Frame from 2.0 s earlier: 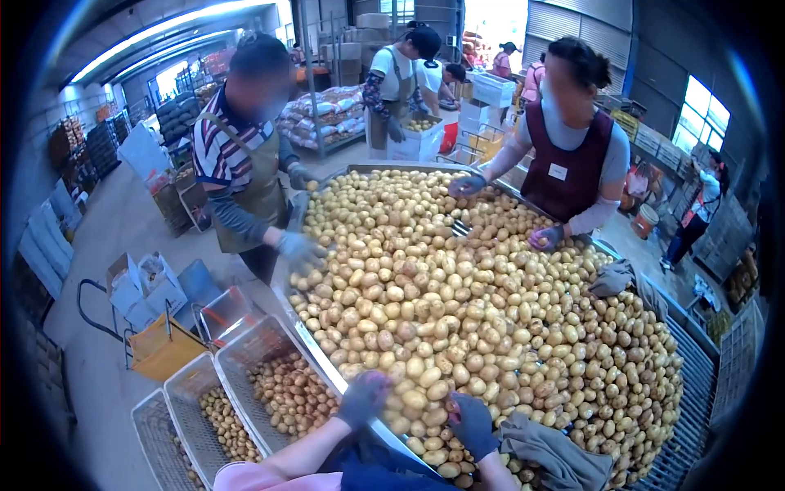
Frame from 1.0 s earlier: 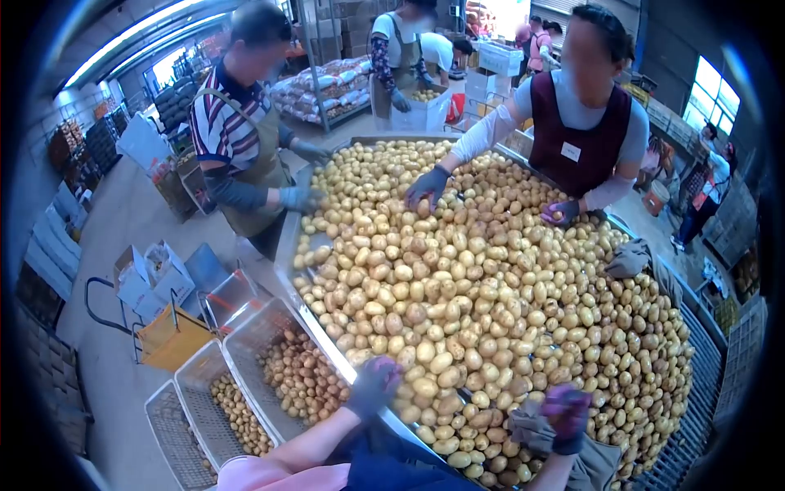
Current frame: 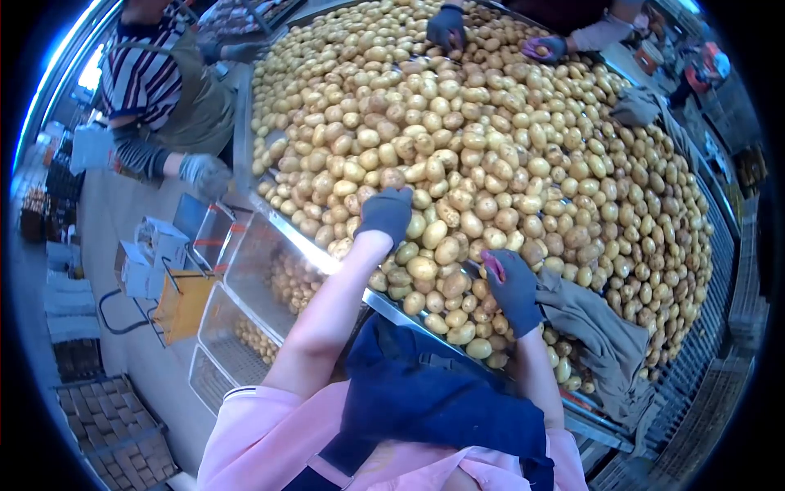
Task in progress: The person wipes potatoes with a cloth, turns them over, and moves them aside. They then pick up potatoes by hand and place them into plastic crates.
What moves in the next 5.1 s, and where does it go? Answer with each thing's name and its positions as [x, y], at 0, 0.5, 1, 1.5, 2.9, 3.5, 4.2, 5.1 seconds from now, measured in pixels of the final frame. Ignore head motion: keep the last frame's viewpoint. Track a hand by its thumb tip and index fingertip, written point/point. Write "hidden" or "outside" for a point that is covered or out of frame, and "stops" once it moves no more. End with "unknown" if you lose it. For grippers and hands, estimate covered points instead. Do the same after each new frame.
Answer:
brownish potato: hidden [403, 233] [284, 275] hidden hidden hidden hidden hidden
left hand: [406, 204]/[403, 202] [389, 225]/[414, 217] [288, 269]/[288, 258] [411, 149]/[419, 129] [192, 316]/[191, 308] [388, 202]/[369, 180] [412, 94]/[407, 90] [458, 136]/[456, 126]
right hand: [489, 266]/[488, 254] [493, 270]/[498, 250] [535, 281]/[541, 260] [521, 272]/[525, 256] [519, 273]/[518, 259] [493, 273]/[503, 239] [504, 250]/[522, 216] [555, 162]/[555, 156]

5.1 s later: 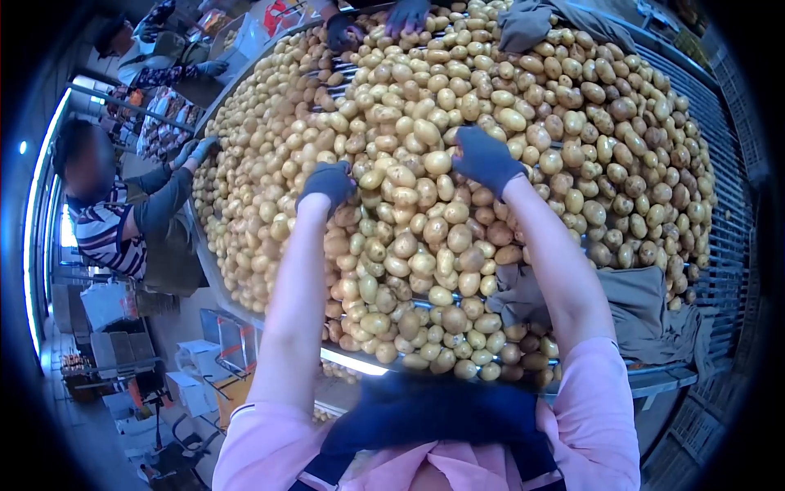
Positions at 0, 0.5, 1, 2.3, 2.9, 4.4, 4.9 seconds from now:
handful of potatoes: hidden [321, 256] [286, 373] hidden hidden hidden hidden
left hand: [350, 182]/[346, 172] [307, 246]/[323, 225] [267, 370]/[278, 351] [394, 285]/[390, 274] [347, 303]/[352, 285] [394, 267]/[362, 235] [402, 267]/[385, 229]
right hand: [456, 150]/[453, 142] [422, 199]/[413, 184] [384, 330]/[366, 314] [441, 154]/[430, 129] [400, 266]/[393, 243] [417, 255]/[423, 252] [422, 247]/[422, 244]

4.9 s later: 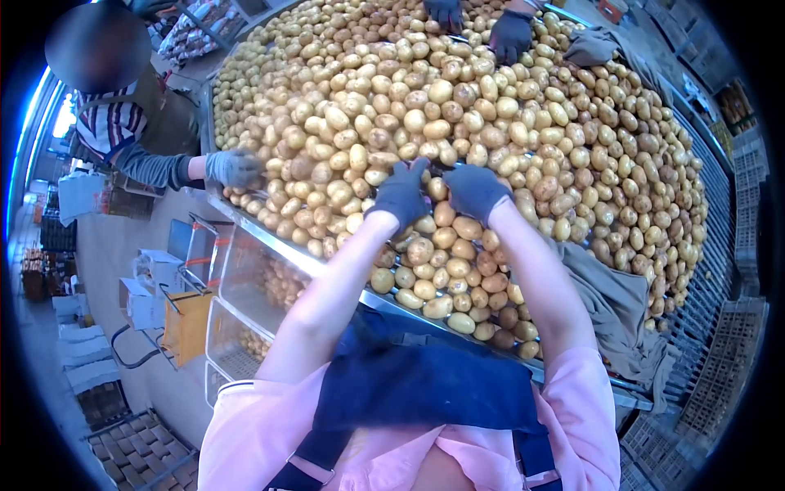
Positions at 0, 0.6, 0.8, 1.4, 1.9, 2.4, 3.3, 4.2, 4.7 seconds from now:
handful of potatoes: hidden [322, 233] [276, 293] hidden hidden hidden hidden hidden hidden
handful of potatoes: hidden hidden hidden hidden hidden hidden [356, 268] [379, 240] [291, 293]
left hand: [427, 201]/[423, 161] [317, 228]/[333, 206] [274, 298]/[282, 277] [373, 232]/[356, 201] [303, 143]/[279, 123] [413, 189]/[420, 168] [359, 266]/[359, 250] [382, 244]/[378, 228] [270, 282]/[293, 268]
right hand: [453, 188]/[452, 186] [348, 248]/[339, 219] [305, 312]/[287, 293] [396, 248]/[391, 238] [457, 217]/[452, 206] [440, 226]/[434, 201] [374, 272]/[370, 246] [466, 277]/[467, 262] [372, 277]/[360, 258]

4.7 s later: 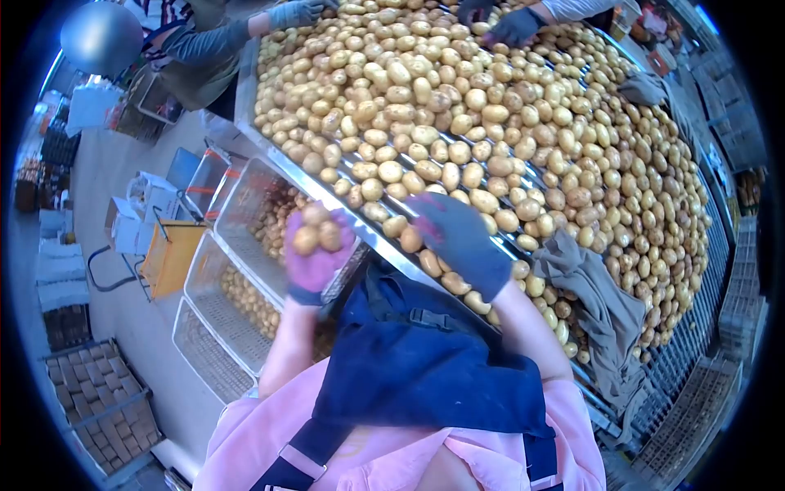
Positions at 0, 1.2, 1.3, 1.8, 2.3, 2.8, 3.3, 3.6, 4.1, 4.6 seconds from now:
small yellow potato: hidden hidden hidden hidden hidden hidden [437, 98] [438, 81] [330, 208] [126, 267]
small yellow potato: hidden hidden hidden hidden hidden hidden hidden hidden [336, 233] [158, 269]
left hand: [297, 213]/[326, 204] [373, 113]/[347, 90] [417, 121]/[398, 92] [420, 53]/[410, 42] [410, 116]/[408, 103] [449, 94]/[439, 80] [443, 105]/[439, 97] [445, 89]/[435, 70] [307, 203]/[339, 202] [142, 276]/[149, 271]
right hand: [417, 229]/[410, 207] [501, 214]/[502, 197] [500, 212]/[501, 196] [502, 218]/[506, 199] [501, 213]/[505, 197] [500, 215]/[503, 199] [498, 217]/[501, 202] [500, 215]/[503, 206] [501, 216]/[505, 203] [512, 202]/[515, 190]

